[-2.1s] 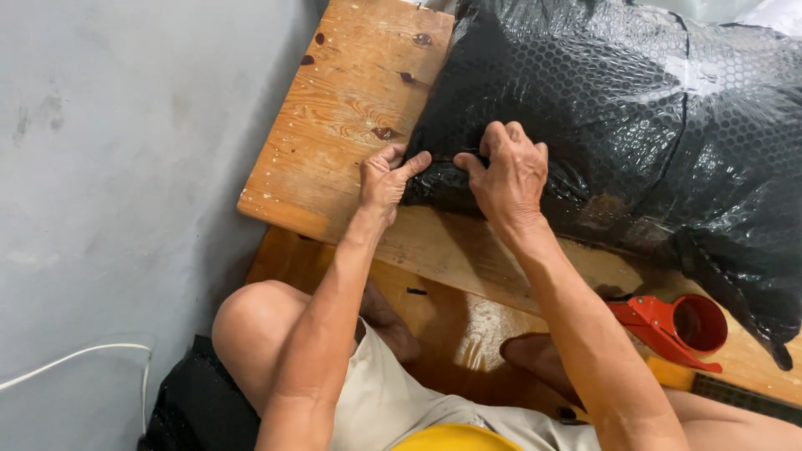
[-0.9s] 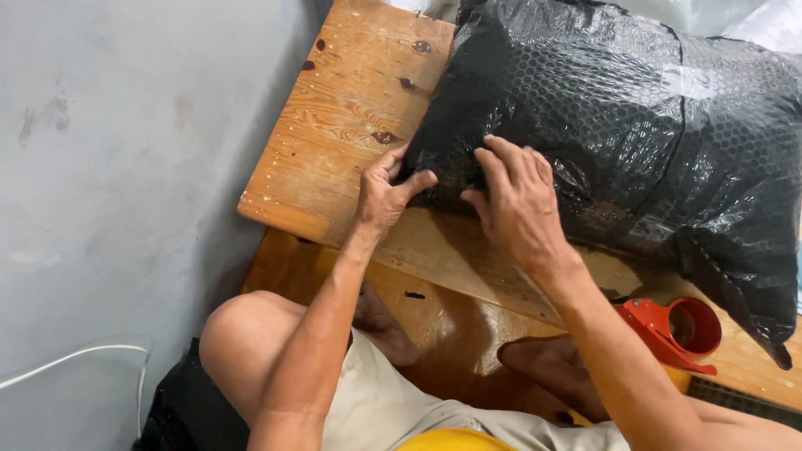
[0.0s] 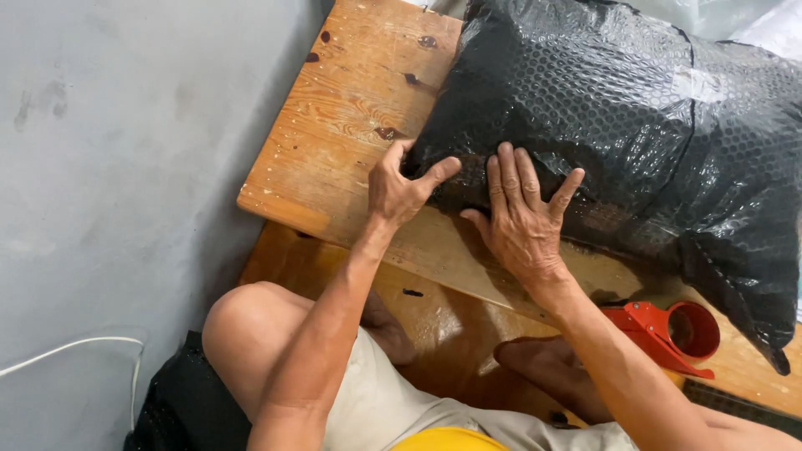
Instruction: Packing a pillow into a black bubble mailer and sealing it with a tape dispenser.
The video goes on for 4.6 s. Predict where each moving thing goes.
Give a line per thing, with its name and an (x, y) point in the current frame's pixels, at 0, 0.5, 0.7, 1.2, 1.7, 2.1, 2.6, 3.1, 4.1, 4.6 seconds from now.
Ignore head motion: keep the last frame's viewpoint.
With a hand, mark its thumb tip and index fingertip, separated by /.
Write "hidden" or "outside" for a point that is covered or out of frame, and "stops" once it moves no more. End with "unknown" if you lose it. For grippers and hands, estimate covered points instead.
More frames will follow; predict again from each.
black bubble mailer package: (627, 138) (629, 142) (627, 142) (629, 140) (622, 140) (629, 136) (616, 139) (616, 126) (644, 140) (653, 150)
left hand: (457, 164)/(432, 150) (432, 144)/(421, 156) (415, 143)/(417, 149) (437, 164)/(429, 143) (432, 156)/(428, 153) (444, 157)/(430, 156) (417, 150)/(401, 143) (650, 249)/(674, 228) (766, 316)/(753, 319) (760, 322)/(746, 324)
right hand: (461, 204)/(491, 156) (462, 202)/(491, 158) (464, 201)/(491, 157) (463, 203)/(493, 155) (515, 226)/(558, 170) (754, 230)/outside (781, 239)/(777, 212) (750, 298)/(785, 234) (704, 288)/(773, 246) (714, 304)/(778, 262)

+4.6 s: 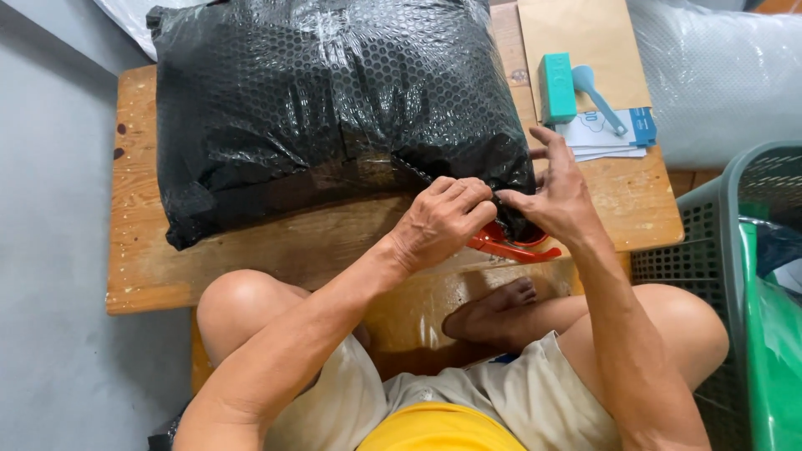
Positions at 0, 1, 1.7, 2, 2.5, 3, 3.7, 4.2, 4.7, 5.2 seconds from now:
black bubble mailer package: (336, 103) (334, 97) (325, 92) (331, 86) (325, 95) (318, 90) (323, 90) (324, 92) (320, 84) (323, 85)
left hand: (491, 203)/(489, 209) (483, 205)/(490, 208) (492, 176)/(494, 171) (511, 166)/(504, 153) (503, 147)/(494, 104) (506, 174)/(491, 120) (491, 156)/(476, 150) (499, 160)/(471, 152) (488, 148)/(459, 146) (518, 157)/(480, 144)
right hand: (498, 196)/(534, 130) (496, 195)/(519, 106) (520, 163)/(533, 147) (503, 179)/(525, 167) (502, 161)/(530, 140) (496, 163)/(519, 132) (514, 176)/(522, 142) (503, 160)/(518, 163) (497, 161)/(504, 154) (489, 262)/(515, 225)

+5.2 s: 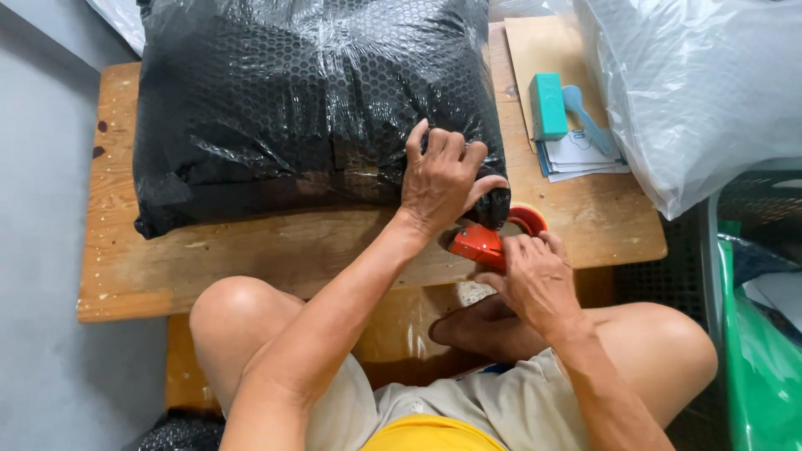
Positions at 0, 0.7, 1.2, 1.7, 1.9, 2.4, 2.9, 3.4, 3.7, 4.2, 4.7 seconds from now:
red tape dispenser: (496, 242) (480, 331) (460, 335) (452, 338) (449, 340) (443, 337) (441, 342) (447, 353) (449, 347) (451, 329) (513, 339)
left hand: (508, 174)/(471, 159) (514, 196)/(509, 191) (464, 249)/(452, 228) (433, 293)/(427, 264) (436, 294)/(426, 268) (421, 287)/(423, 260) (407, 272)/(406, 246) (394, 258)/(390, 233) (409, 272)/(406, 244) (495, 368)/(503, 351) (481, 316)/(477, 268)
right hand: (477, 277)/(504, 240) (484, 338)/(477, 329) (462, 343)/(455, 329) (452, 347)/(448, 336) (451, 348)/(447, 338) (436, 357)/(441, 341) (435, 361)/(442, 352) (439, 367)/(443, 363) (440, 355)/(450, 355) (450, 360)/(456, 364) (494, 364)/(514, 352)

